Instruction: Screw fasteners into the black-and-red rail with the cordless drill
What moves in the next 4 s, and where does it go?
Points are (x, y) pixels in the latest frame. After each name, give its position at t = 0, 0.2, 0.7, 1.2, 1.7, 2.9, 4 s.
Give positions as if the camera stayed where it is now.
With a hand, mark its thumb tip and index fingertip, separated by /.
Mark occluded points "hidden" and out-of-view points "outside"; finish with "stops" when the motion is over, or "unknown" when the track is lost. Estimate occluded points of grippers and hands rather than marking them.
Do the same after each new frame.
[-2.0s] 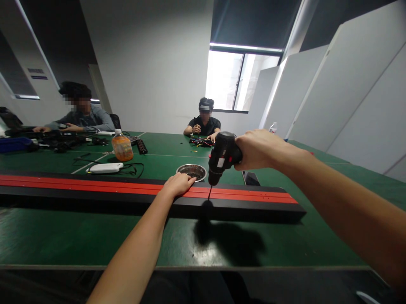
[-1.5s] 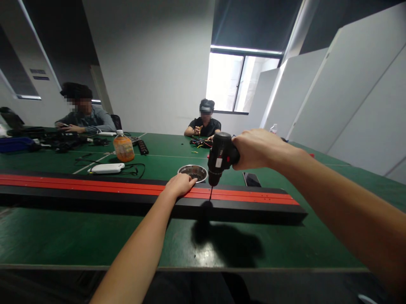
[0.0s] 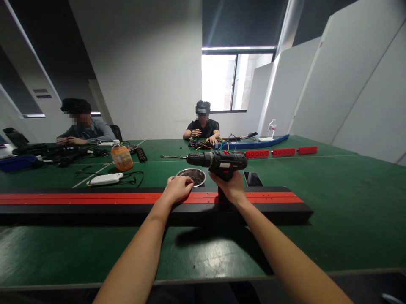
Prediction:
left hand: (193, 184)/(194, 186) (192, 185)/(194, 185) (191, 185)/(194, 185) (188, 176)/(190, 171) (173, 157)/(168, 152) (165, 148)/(159, 143) (166, 149)/(162, 146)

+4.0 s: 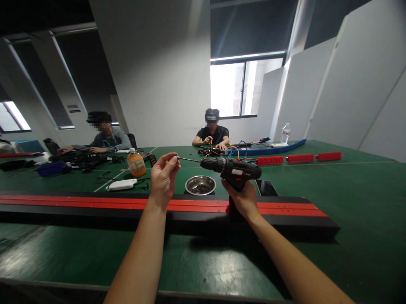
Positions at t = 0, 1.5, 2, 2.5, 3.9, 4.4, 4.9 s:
black cordless drill: (237, 171) (247, 172) (257, 175) (246, 167) hidden (238, 168) (239, 170)
left hand: (178, 158)/(174, 155) (194, 184)/(193, 186) (196, 189)/(196, 190) (197, 189)/(196, 190) (197, 190)/(197, 190) (198, 188)/(198, 190) (194, 173)/(193, 177)
right hand: (223, 182)/(227, 182) (237, 184)/(242, 186) (262, 188)/(270, 184) (254, 178)/(259, 171) unknown

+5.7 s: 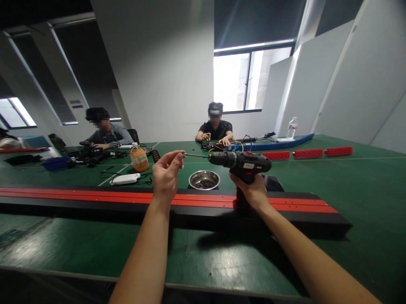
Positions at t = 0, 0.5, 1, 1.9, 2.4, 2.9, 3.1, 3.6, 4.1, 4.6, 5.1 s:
black cordless drill: (246, 165) (246, 164) (245, 164) (248, 166) (271, 176) (269, 173) (268, 171) (264, 169) (231, 160) stops
left hand: (183, 155)/(182, 152) (184, 156)/(183, 152) (184, 156)/(184, 152) (208, 185)/(208, 187) (211, 186)/(208, 191) (211, 186)/(207, 191) stops
right hand: (231, 176)/(235, 182) (231, 176)/(234, 181) (231, 176)/(234, 181) (233, 178)/(237, 182) (270, 192)/(271, 185) unknown

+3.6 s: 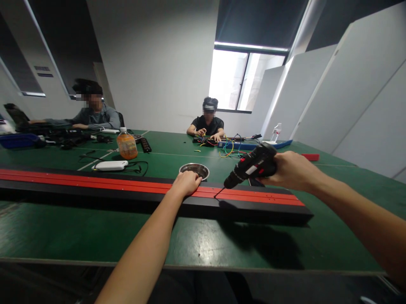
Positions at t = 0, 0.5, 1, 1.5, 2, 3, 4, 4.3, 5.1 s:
black cordless drill: (254, 165) (227, 155) (227, 154) (228, 155) (245, 153) (245, 162) (245, 163) (245, 163) (250, 163)
left hand: (202, 178)/(198, 182) (203, 178)/(195, 182) (202, 178)/(196, 183) (202, 178)/(196, 181) (199, 179)/(199, 181) (190, 149)/(186, 147) (190, 144)/(185, 141) (190, 142)/(185, 142) (204, 177)/(197, 184)
right hand: (258, 178)/(267, 173) (240, 164)/(242, 153) (241, 165)/(241, 151) (244, 163)/(243, 151) (238, 168)/(241, 162) (231, 172)/(234, 179) (230, 172)/(232, 177) (230, 172)/(232, 177) (236, 173)/(237, 172)

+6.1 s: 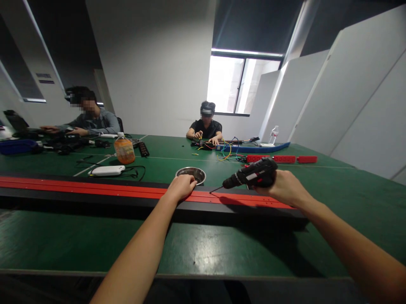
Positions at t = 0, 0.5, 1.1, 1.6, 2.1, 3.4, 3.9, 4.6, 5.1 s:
black cordless drill: (254, 175) (228, 156) (217, 154) (223, 155) (238, 156) (244, 166) (244, 166) (240, 170) (243, 168)
left hand: (198, 181)/(195, 185) (197, 182)/(195, 185) (196, 183)/(195, 184) (196, 182)/(195, 184) (197, 183)/(194, 189) (192, 175)/(192, 171) (181, 156)/(178, 149) (179, 150)/(175, 147) (180, 151)/(175, 148)
right hand: (257, 186)/(262, 184) (241, 167)/(244, 160) (228, 164)/(230, 153) (236, 165)/(235, 154) (233, 170)/(235, 163) (229, 175)/(232, 178) (229, 175)/(231, 176) (226, 179)/(227, 177) (228, 177)/(230, 175)

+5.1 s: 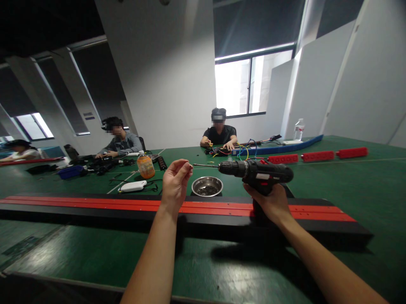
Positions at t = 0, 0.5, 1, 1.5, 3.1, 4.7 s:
black cordless drill: (261, 175) (260, 175) (260, 176) (259, 175) (281, 182) (262, 163)
left hand: (190, 165)/(185, 162) (191, 165)/(186, 162) (191, 165)/(187, 163) (190, 165)/(191, 164) (215, 192)/(211, 199) (215, 193)/(208, 199)
right hand: (245, 186)/(248, 183) (244, 186)/(247, 185) (244, 187)/(246, 182) (244, 186)/(247, 183) (289, 198)/(294, 192) (264, 179)/(267, 168)

